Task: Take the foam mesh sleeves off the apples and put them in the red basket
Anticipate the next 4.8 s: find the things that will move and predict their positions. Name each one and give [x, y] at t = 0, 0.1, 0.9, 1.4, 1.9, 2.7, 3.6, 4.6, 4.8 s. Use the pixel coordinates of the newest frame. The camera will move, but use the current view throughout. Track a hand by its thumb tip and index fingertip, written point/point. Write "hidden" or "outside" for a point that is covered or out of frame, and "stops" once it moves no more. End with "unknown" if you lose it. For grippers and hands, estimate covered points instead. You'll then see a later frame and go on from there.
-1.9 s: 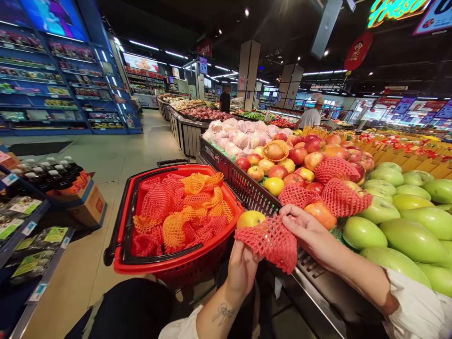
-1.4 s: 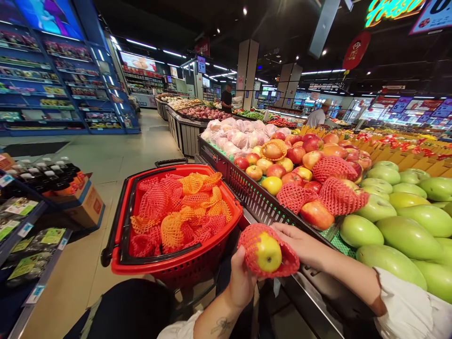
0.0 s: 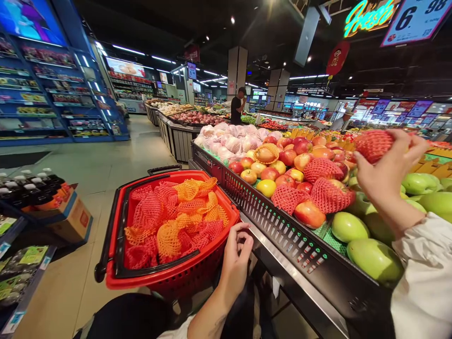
yellow apple: [373, 146] [378, 155] [300, 176] [292, 182] [290, 186] [295, 186] stops
red foam mesh sleeve: [373, 145] [378, 154] [298, 175] [290, 179] [290, 182] [297, 182] stops
yellow apple: [266, 187] [266, 187] [266, 187] [266, 187] [266, 187] [266, 187] [266, 187] [229, 210] [255, 233]
red foam mesh sleeve: hidden hidden hidden hidden [216, 212] [267, 270] [269, 279] [284, 230] [276, 241]
left hand: [250, 234]/[249, 227] [247, 232]/[245, 226] [225, 223]/[221, 219] [229, 218]/[224, 224] [211, 218]/[209, 213] [252, 253]/[253, 247] [268, 230]/[268, 233] [220, 215]/[222, 201] [248, 246]/[238, 219]
right hand: [348, 161]/[382, 136] [350, 162]/[389, 147] [298, 187]/[290, 170] [290, 198]/[284, 182] [287, 201]/[280, 182] [253, 262]/[250, 252] [268, 291]/[257, 290] [263, 229]/[256, 217] [260, 238]/[251, 219]

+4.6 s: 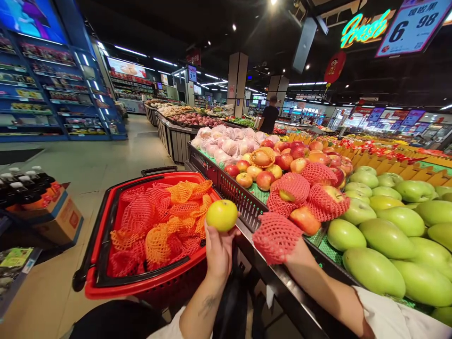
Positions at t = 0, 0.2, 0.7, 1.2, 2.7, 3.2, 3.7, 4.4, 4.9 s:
yellow apple: [222, 215] [247, 240] [255, 251] [246, 253] [235, 262] [260, 256] [252, 241] [263, 185] [262, 186]
red foam mesh sleeve: [277, 237] [266, 249] [271, 256] [249, 246] [239, 259] [257, 255] [254, 241] [266, 184] [265, 185]
left hand: [212, 220]/[215, 205] [239, 254]/[231, 224] [243, 254]/[259, 230] [233, 244]/[244, 233] [212, 241]/[226, 234] [252, 257]/[251, 242] [257, 243]/[241, 222] [266, 194]/[256, 176] [251, 198]/[231, 179]
right hand: [254, 237]/[249, 223] [252, 246]/[244, 224] [259, 266]/[250, 263] [250, 263]/[257, 263] [256, 278]/[242, 237] [249, 280]/[252, 232] [249, 274]/[258, 220] [254, 281]/[247, 250] [252, 283]/[245, 252]

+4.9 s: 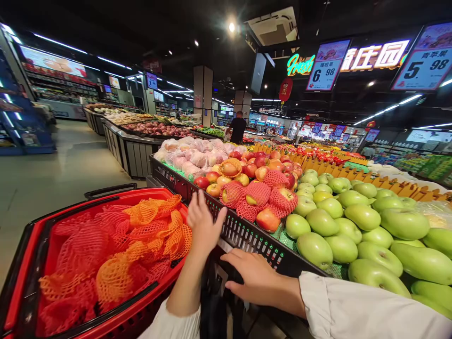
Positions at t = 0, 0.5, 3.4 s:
right hand: [226, 288]/[219, 260] [227, 287]/[222, 266] [254, 214]/[245, 212]

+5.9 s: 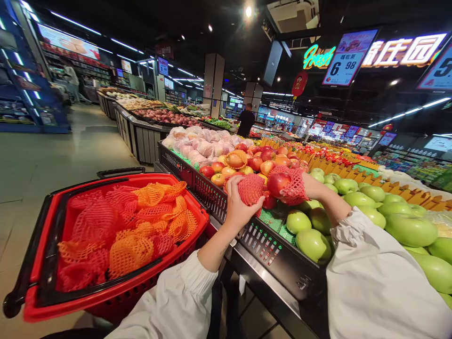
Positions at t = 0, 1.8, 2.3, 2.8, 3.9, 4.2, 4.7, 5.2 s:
yellow apple: [251, 189] [275, 180] stops
red foam mesh sleeve: [251, 188] [275, 179] stops
red foam mesh sleeve: [291, 186] [255, 227] hidden hidden [222, 255] [224, 245] [226, 240] [220, 250]
red-yellow apple: [278, 184] [232, 223] [227, 244] [215, 256] [223, 254] [230, 242] [230, 239] [220, 248]
left hand: [261, 197]/[245, 180] [225, 242]/[223, 216] [232, 258]/[222, 231] [223, 270]/[225, 244] [226, 265]/[225, 238] [225, 247]/[222, 233] [223, 251]/[212, 237] [216, 264]/[221, 238]
right hand: [280, 194]/[281, 187] [237, 240]/[229, 213] unknown

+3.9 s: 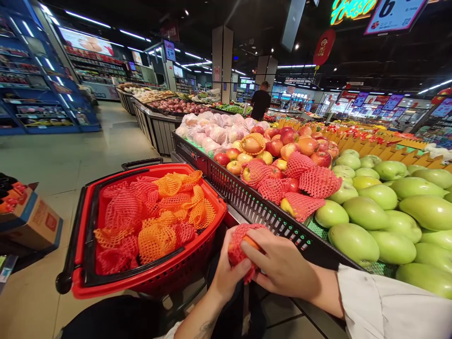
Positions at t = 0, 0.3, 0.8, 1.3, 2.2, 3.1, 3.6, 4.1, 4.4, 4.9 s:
red foam mesh sleeve: [244, 248] [245, 237] [247, 232] [241, 243] [280, 152] [273, 156] stops
red-yellow apple: [245, 248] [252, 235] [252, 232] [242, 241] [278, 146] [272, 151] stops
apple in red mesh sleeve: [320, 182] [320, 182] [320, 182] [320, 182] [320, 182] [320, 182] [320, 182] [320, 182] [343, 156] [318, 172]
left hand: [250, 260]/[246, 230] [246, 240]/[242, 223] [245, 244]/[232, 229] [238, 259]/[241, 229] [278, 160]/[278, 135] [298, 182]/[291, 181] [304, 191]/[290, 175] [300, 190]/[293, 176] [304, 187]/[294, 175] [299, 187]/[293, 178]
right hand: [251, 267]/[237, 245] [253, 247]/[247, 219] [248, 241]/[261, 216] [250, 258]/[245, 218] unknown

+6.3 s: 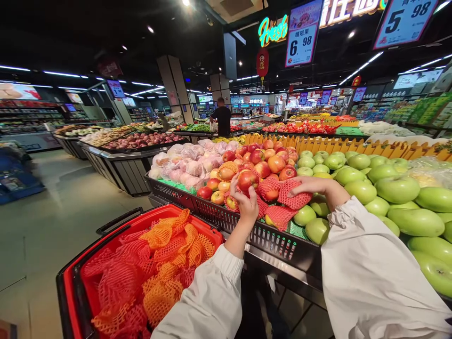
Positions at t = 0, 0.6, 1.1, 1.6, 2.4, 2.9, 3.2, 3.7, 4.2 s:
apple in red mesh sleeve: [294, 193] [300, 167] [278, 178] [275, 176] [268, 179] stops
red apple with yellow patch: [247, 182] [263, 182] [217, 211] [190, 263] [239, 289] [236, 293] [239, 259] [239, 262] [234, 270]
orange foam mesh sleeve: hidden hidden hidden hidden [158, 300] [160, 294] [190, 285] [219, 275] [264, 308]
left hand: [246, 186]/[237, 175] [269, 187]/[271, 177] [218, 215]/[207, 201] [171, 276]/[178, 252] [215, 280]/[212, 263] [153, 288]/[156, 290] [157, 285]/[162, 292] [219, 279]/[215, 276] [259, 305]/[270, 294]
right hand: [289, 194]/[282, 192] [294, 160]/[301, 159] [271, 183]/[279, 165] [275, 177]/[278, 158] [242, 297]/[225, 297] [244, 300]/[225, 311] [230, 254]/[231, 255] [235, 245]/[231, 253] [229, 264]/[226, 262]

